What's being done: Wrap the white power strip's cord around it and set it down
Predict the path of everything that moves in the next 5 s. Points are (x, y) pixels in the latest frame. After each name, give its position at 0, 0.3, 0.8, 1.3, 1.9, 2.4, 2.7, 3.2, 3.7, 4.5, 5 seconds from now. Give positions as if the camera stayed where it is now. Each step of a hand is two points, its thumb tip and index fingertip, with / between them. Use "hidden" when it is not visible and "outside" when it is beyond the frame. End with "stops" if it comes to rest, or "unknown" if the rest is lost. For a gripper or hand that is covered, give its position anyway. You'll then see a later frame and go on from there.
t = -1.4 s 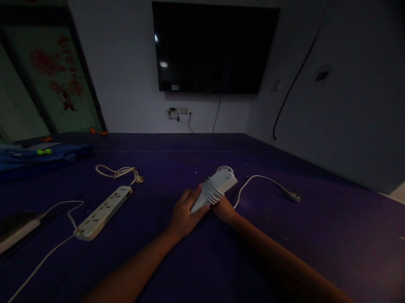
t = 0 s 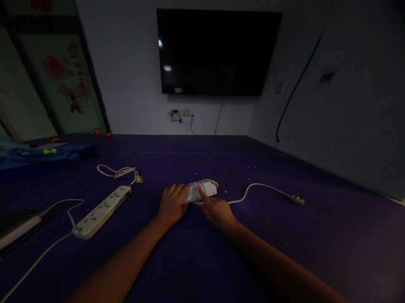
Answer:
white power strip with blue sockets and coiled cord: (199, 191) (200, 187) (197, 182) (196, 181) (196, 182) (197, 182) (201, 184) (208, 188) (210, 188) (204, 185) (197, 182)
left hand: (192, 202)/(191, 187) (189, 198)/(191, 182) (189, 197)/(186, 189) (188, 197)/(186, 186) (189, 199)/(185, 185) (189, 198)/(186, 185) (189, 198)/(188, 185) (191, 201)/(198, 189) (198, 205)/(201, 192) (198, 203)/(193, 194) (193, 197)/(186, 188)
right hand: (201, 205)/(198, 189) (203, 202)/(200, 187) (204, 199)/(205, 185) (200, 201)/(204, 206) (201, 200)/(204, 204) (200, 199)/(204, 205) (192, 204)/(202, 211) (197, 194)/(203, 209) (200, 195)/(201, 201) (200, 197)/(201, 198) (195, 198)/(203, 207)

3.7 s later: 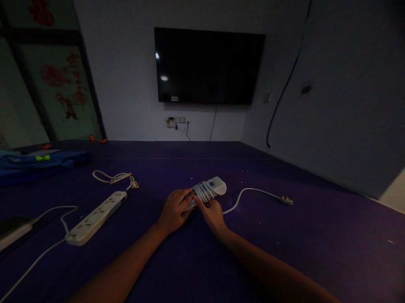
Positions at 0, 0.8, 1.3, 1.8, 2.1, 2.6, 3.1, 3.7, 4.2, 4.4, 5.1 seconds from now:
white power strip with blue sockets and coiled cord: (205, 192) (199, 189) (192, 186) (194, 186) (195, 187) (196, 190) stops
left hand: (193, 208)/(196, 196) (193, 206)/(188, 198) (188, 201)/(182, 192) (188, 201)/(181, 191) (188, 201)/(182, 191) (189, 203)/(183, 192) stops

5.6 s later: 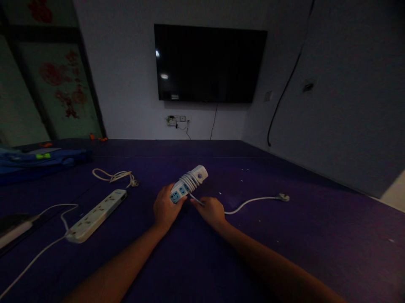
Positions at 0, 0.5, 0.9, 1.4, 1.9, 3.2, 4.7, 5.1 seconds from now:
white power strip with blue sockets and coiled cord: (189, 183) (197, 188) (198, 186) (202, 190) (200, 189) (195, 187) stops
left hand: (183, 197)/(175, 186) (184, 198)/(183, 184) (186, 198)/(186, 185) (185, 203)/(194, 196) (193, 204)/(189, 195) (190, 202)/(183, 188) (191, 201)/(186, 194) (187, 199)/(185, 190)
right hand: (192, 200)/(198, 208) (196, 194)/(198, 208) (204, 189)/(201, 204) (204, 189)/(203, 207) (203, 189)/(203, 205) stops

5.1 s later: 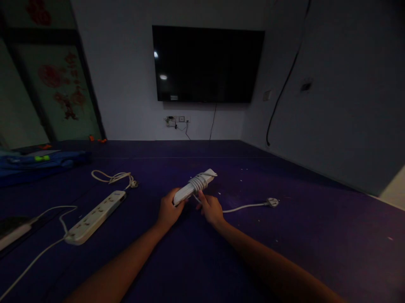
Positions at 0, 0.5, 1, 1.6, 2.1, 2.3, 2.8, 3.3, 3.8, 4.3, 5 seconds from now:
left hand: (186, 200)/(184, 190) (179, 202)/(189, 190) (196, 213)/(188, 188) (191, 202)/(184, 194) (186, 199)/(179, 190) (187, 200)/(180, 190) (184, 201)/(183, 187) (188, 200)/(178, 183) (188, 200)/(182, 193) (186, 200)/(182, 191) (187, 204)/(190, 195)
right hand: (199, 191)/(198, 209) (200, 191)/(197, 210) (199, 191)/(195, 206) (204, 190)/(198, 210) (200, 191)/(196, 207) (199, 191)/(197, 206) (196, 193)/(197, 207) (197, 194)/(198, 203) (195, 195)/(195, 200) (190, 200)/(194, 206) (193, 196)/(196, 212)

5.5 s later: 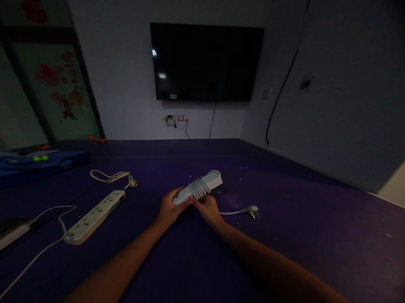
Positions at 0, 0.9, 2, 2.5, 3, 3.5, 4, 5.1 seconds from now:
left hand: (191, 202)/(185, 189) (188, 199)/(178, 182) (190, 201)/(183, 188) (189, 200)/(182, 193) (186, 199)/(183, 190) (180, 200)/(184, 189) (181, 202)/(188, 189) (195, 208)/(190, 193)
right hand: (190, 197)/(192, 202) (195, 204)/(193, 205) (194, 194)/(199, 208) (189, 197)/(194, 207) (189, 198)/(194, 205) (186, 201)/(194, 207) (194, 195)/(198, 209) (197, 196)/(200, 204)

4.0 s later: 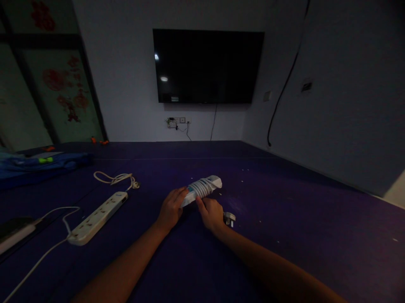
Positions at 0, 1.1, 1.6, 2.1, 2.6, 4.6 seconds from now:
white power strip with blue sockets and coiled cord: (201, 189) (203, 189) (202, 189) (200, 187) (191, 185) hidden
left hand: (183, 204)/(190, 190) (197, 210)/(192, 195) (191, 205)/(187, 190) (186, 202)/(185, 186) (182, 201)/(178, 185) (194, 211)/(199, 193)
right hand: (196, 197)/(200, 211) (199, 198)/(202, 207) (196, 200)/(203, 208) (196, 198)/(196, 207) (195, 205)/(193, 194) unknown

